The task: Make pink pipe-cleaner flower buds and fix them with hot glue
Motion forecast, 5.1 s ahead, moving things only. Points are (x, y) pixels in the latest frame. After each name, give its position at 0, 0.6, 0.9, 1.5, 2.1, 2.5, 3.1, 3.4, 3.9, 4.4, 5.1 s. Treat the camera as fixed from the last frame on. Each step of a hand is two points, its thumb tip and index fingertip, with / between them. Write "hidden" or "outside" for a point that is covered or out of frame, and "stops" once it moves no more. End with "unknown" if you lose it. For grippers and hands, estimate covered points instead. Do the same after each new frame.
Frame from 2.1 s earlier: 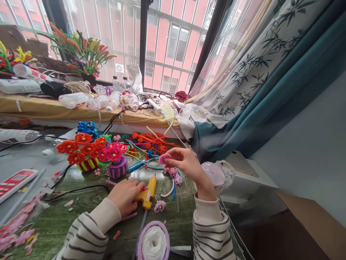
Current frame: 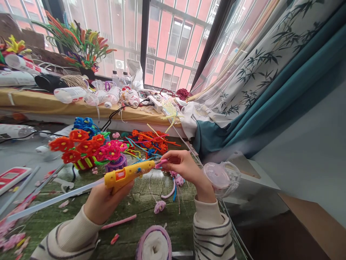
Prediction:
yellow hot glue gun: (129, 174) (129, 174) (128, 174) (129, 174) (128, 174) (129, 174) (147, 190) (144, 188) (138, 190) stops
coiled pink pipe-cleaner disc: (161, 164) (162, 163) (163, 162) (164, 161) (165, 161) (166, 160) (171, 159) (171, 159) (172, 159) (166, 163) (163, 155)
pink pipe cleaner: (106, 191) (106, 191) (106, 191) (106, 191) (106, 191) (106, 191) (106, 191) (106, 191) (100, 192) (123, 172) hidden
left hand: (129, 184)/(131, 180) (130, 183)/(132, 180) (129, 184)/(131, 182) (130, 185)/(131, 182) (128, 185)/(131, 180) (129, 185)/(132, 181) (139, 194)/(137, 192) (134, 193)/(133, 189) (128, 187)/(130, 183) (126, 176)/(136, 173) (155, 154)/(152, 161)
right hand: (159, 169)/(161, 164) (160, 167)/(162, 164) (161, 166)/(162, 163) (162, 165)/(163, 162) (163, 164)/(163, 163) (166, 163)/(165, 161) (171, 162)/(170, 159) (172, 162)/(170, 159) (173, 162)/(170, 159) (167, 163)/(164, 163) (163, 158)/(164, 158)

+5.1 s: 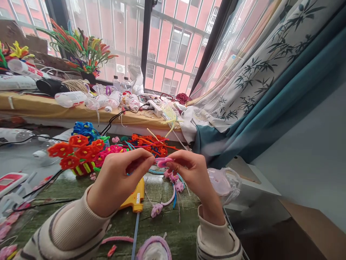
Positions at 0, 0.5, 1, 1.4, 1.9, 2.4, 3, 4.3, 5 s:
coiled pink pipe-cleaner disc: (164, 162) (164, 161) (163, 162) (163, 162) (164, 163) (163, 163) (163, 161) (159, 156) (157, 156)
left hand: (156, 161)/(153, 168) (156, 160)/(154, 168) (156, 159)/(153, 168) (156, 160)/(154, 168) (156, 160)/(153, 168) (156, 159)/(153, 162) (157, 158)/(155, 158) (154, 153)/(149, 155) (152, 155)/(152, 157)
right hand: (165, 165)/(165, 164) (164, 165)/(163, 163) (164, 164)/(163, 163) (163, 164)/(163, 163) (163, 164)/(164, 155) (163, 165)/(165, 158) (164, 163)/(166, 155) (162, 158)/(166, 153) (158, 160)/(164, 156)

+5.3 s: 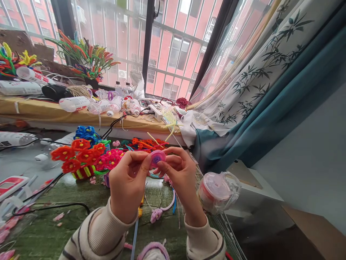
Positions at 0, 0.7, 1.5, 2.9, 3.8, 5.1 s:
coiled pink pipe-cleaner disc: (158, 158) (159, 161) (159, 161) (153, 162) (154, 165) (155, 164)
right hand: (156, 163)/(164, 155) (170, 156)/(174, 162) (165, 161)/(167, 162) (155, 166)/(160, 159) (157, 170)/(161, 164) (158, 169)/(162, 160)

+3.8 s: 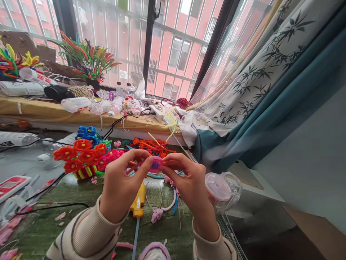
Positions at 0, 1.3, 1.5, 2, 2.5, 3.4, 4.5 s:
right hand: (159, 170)/(162, 164) (159, 169)/(163, 160) (161, 166)/(168, 149) (171, 158)/(176, 152) (177, 156)/(180, 157) (180, 152)/(179, 165) (171, 162)/(185, 165)

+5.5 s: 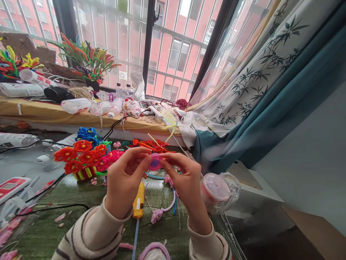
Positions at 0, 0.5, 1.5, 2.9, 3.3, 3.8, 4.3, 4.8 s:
coiled pink pipe-cleaner disc: (155, 162) (157, 161) (162, 167) (159, 169) stops
pink pipe cleaner: hidden hidden (152, 203) (143, 202) (142, 204) (146, 205) stops
left hand: (154, 158)/(150, 154) (155, 160)/(154, 155) (156, 166)/(159, 164) (153, 165)/(157, 163) (152, 167)/(158, 164) stops
right hand: (161, 162)/(158, 158) (161, 160)/(160, 155) (165, 163)/(161, 164) (161, 162)/(161, 163) (160, 164)/(161, 165) (162, 163)/(160, 162) (160, 164)/(161, 166) (161, 164)/(161, 165)

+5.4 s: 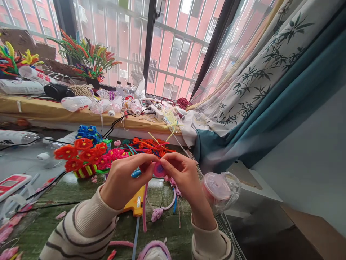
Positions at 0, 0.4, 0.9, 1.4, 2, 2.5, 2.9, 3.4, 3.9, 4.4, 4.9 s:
coiled pink pipe-cleaner disc: (159, 169) (160, 164) (159, 160) (157, 164) (160, 166) (159, 167) (156, 170) (157, 169) (159, 163) stops
pink pipe cleaner: (144, 201) (135, 194) hidden hidden hidden hidden hidden hidden hidden hidden hidden
left hand: (154, 165)/(159, 162) (154, 159)/(154, 152) (154, 160)/(156, 159) (155, 160)/(156, 158) (160, 165)/(159, 162) (159, 163)/(156, 162) (159, 163)/(156, 166) (159, 161)/(156, 165) (158, 163)/(158, 161) (157, 162)/(159, 161) (156, 161)/(157, 163)
right hand: (160, 162)/(160, 163) (163, 162)/(162, 162) (163, 161)/(163, 158) (159, 166)/(165, 157) (167, 162)/(165, 164) (161, 165)/(159, 166) (158, 169)/(157, 169) (158, 167)/(156, 169) (164, 161)/(163, 163) (164, 161)/(162, 162) (164, 166)/(160, 165)

